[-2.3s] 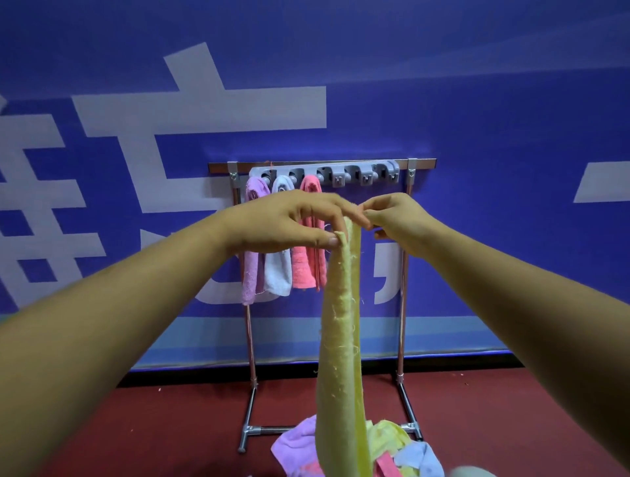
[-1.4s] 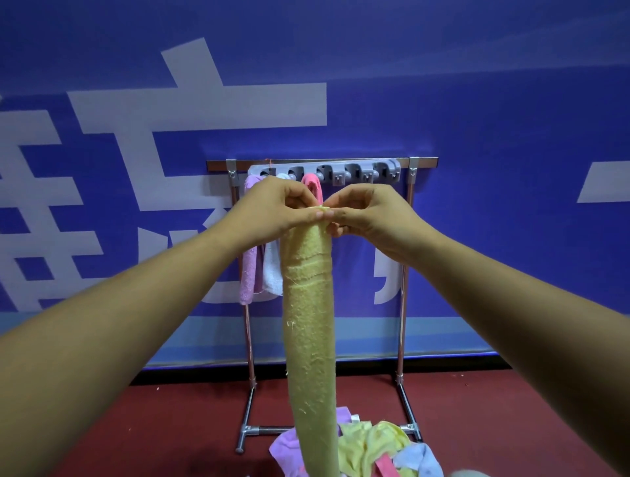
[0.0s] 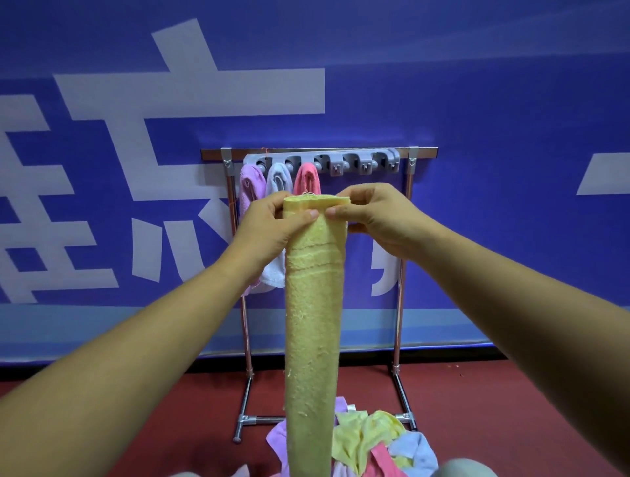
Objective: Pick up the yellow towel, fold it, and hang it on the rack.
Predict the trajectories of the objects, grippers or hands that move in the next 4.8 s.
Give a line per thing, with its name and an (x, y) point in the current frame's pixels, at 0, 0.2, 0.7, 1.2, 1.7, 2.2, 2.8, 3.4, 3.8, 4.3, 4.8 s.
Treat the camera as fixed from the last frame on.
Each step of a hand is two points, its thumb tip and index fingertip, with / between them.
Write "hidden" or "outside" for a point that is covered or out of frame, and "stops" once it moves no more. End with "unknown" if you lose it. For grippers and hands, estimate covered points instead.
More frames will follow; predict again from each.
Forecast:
yellow towel: (313, 334) (310, 327) (325, 326) (309, 334) (335, 337) (312, 341) (337, 344) (319, 330) (327, 333) stops
left hand: (316, 211)/(313, 208) (313, 245)/(313, 233) (320, 259)/(321, 251) (304, 245)/(305, 243) (315, 275)/(320, 270) (307, 265)/(311, 255) (320, 286)/(324, 284) (304, 274)/(308, 262) (312, 268)/(310, 255) (314, 267)/(319, 256) (320, 256)/(334, 249)
right hand: (328, 213)/(327, 213) (327, 198)/(324, 196) (339, 215)/(340, 224) (322, 268)/(331, 270) (345, 243)/(347, 249) (335, 274)/(336, 272) (346, 252)/(345, 256) (330, 268)/(332, 263) (339, 260)/(352, 263) (348, 261)/(360, 270) (328, 244)/(316, 246)

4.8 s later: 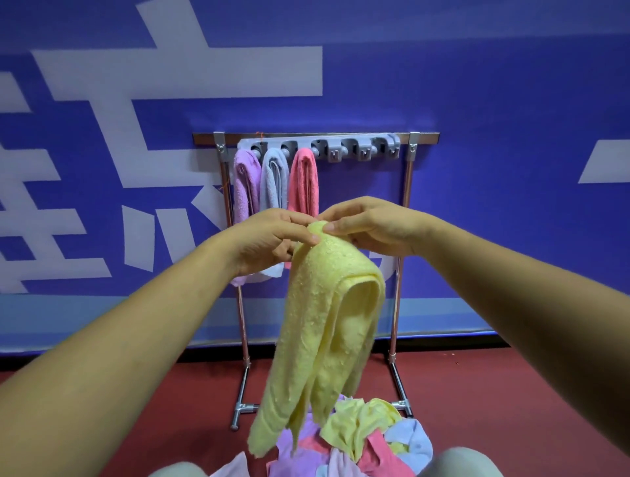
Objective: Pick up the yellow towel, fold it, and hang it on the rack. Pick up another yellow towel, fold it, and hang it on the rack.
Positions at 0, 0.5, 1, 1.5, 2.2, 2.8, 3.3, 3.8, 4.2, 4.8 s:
yellow towel: (323, 320) (343, 268) (350, 225) (331, 193) (334, 203) (326, 244) stops
left hand: (318, 244)/(332, 238) (338, 214)/(335, 229) (349, 169)/(341, 180) (328, 149)/(324, 144) (329, 150)/(332, 147) (326, 190)/(331, 184) (310, 310)/(310, 306) (313, 394)/(307, 398) (328, 424)/(326, 419) (335, 448)/(332, 447)
right hand: (326, 232)/(314, 234) (354, 200)/(357, 210) (359, 163)/(359, 170) (342, 149)/(350, 147) (347, 151)/(348, 157) (359, 186)/(352, 182) (350, 302)/(353, 297) (351, 392)/(354, 385) (359, 423)/(361, 407) (360, 440)/(362, 445)

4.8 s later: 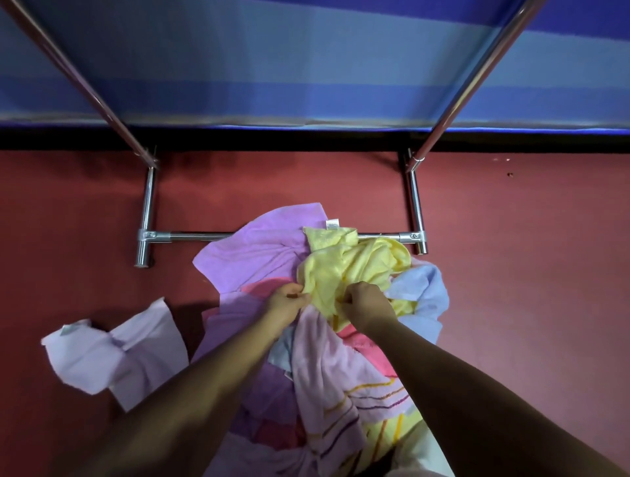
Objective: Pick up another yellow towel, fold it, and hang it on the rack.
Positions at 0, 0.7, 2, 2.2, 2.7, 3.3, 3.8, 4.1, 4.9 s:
pale yellow towel: (345, 269) (333, 394) hidden hidden hidden hidden hidden hidden hidden
left hand: (306, 300)/(302, 295) (269, 129)/(273, 151) unknown
right hand: (348, 303)/(349, 307) (400, 148)/(390, 181) unknown

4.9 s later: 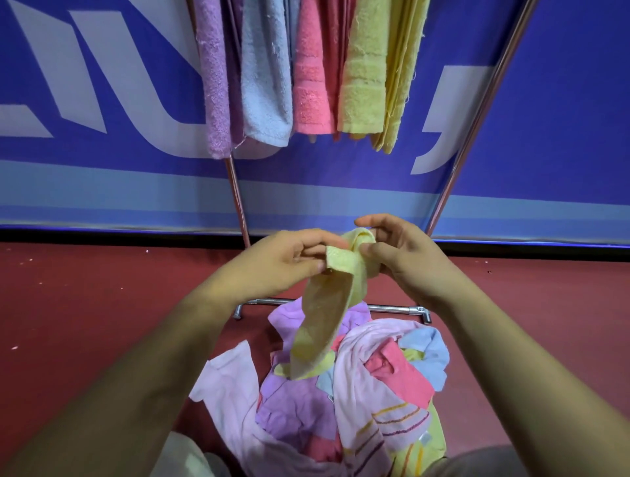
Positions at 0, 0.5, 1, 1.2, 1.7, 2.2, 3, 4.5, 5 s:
pale yellow towel: (328, 300) (319, 300) (317, 295) (312, 304) (329, 296) (332, 298) (350, 143) (413, 121) (327, 141)
left hand: (324, 266)/(346, 250) (339, 254)/(339, 259) (330, 244)/(330, 249) (336, 248)/(336, 250) (316, 292)/(296, 288) (298, 241)/(283, 247) outside unknown
right hand: (362, 244)/(354, 224) (351, 254)/(347, 226) (367, 239)/(367, 237) (343, 247)/(341, 240) (372, 234)/(378, 241) (399, 236)/(408, 240) outside outside unknown

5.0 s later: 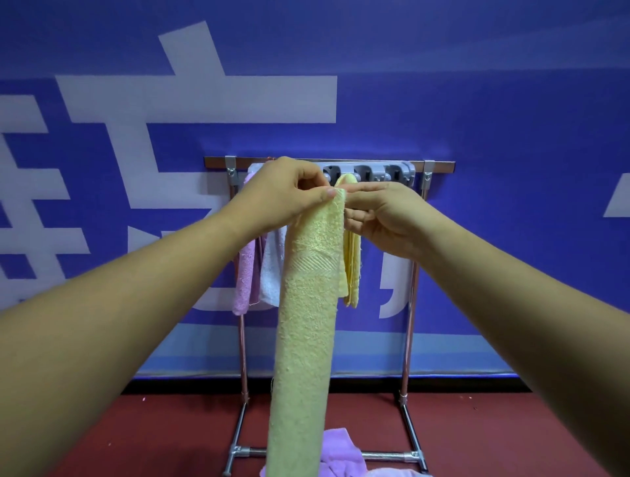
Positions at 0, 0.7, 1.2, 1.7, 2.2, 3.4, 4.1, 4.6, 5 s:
pale yellow towel: (307, 329) (315, 330) (304, 349) (320, 333) (322, 316) (330, 353) (319, 360) (328, 352) (331, 359)
left hand: (335, 190)/(331, 196) (314, 239)/(299, 234) (311, 248)/(311, 254) (312, 227)/(300, 225) (317, 221)/(317, 221) (338, 294)/(337, 281) (317, 271)/(313, 246) (321, 302)/(329, 297) (325, 282)/(330, 275)
right hand: (335, 199)/(326, 194) (339, 234)/(338, 231) (338, 241)/(335, 237) (346, 219)/(342, 217) (347, 216)/(342, 212) (364, 233)/(366, 240) (328, 292)/(315, 299) (337, 262)/(334, 263) (350, 271)/(340, 280)

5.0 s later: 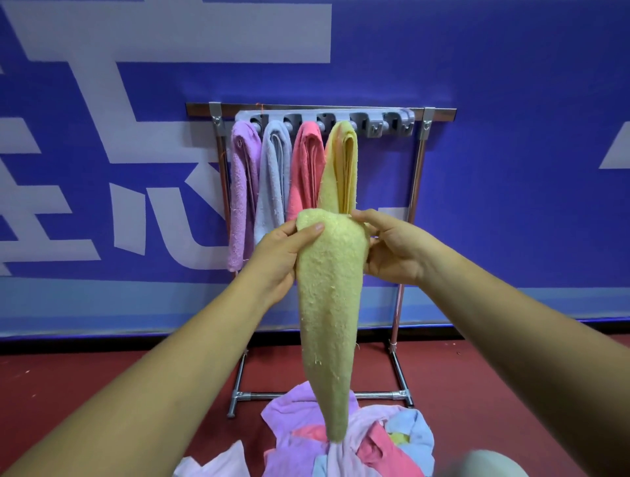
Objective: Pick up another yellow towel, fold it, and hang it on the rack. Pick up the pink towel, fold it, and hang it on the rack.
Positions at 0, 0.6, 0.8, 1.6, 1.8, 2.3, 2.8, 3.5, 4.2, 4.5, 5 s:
pale yellow towel: (330, 305) (337, 296) (343, 296) (343, 289) (355, 276) (378, 227) (378, 184) (367, 200) stops
left hand: (323, 230)/(328, 223) (322, 236)/(326, 232) (330, 243)/(329, 239) (347, 209)/(361, 208) (361, 204)/(370, 207) (384, 149)/(387, 144) (375, 114)/(377, 106) (371, 124)/(365, 120) (362, 153)/(361, 149) (334, 242)/(329, 239) (308, 362)/(305, 362)
right hand: (348, 218)/(338, 228) (346, 228)/(342, 227) (354, 223)/(350, 225) (360, 205)/(345, 221) (375, 203)/(376, 213) (407, 143)/(417, 145) (396, 114)/(402, 113) (388, 130)/(392, 136) (393, 159)/(387, 159) (377, 232)/(378, 227) (353, 355)/(358, 352)

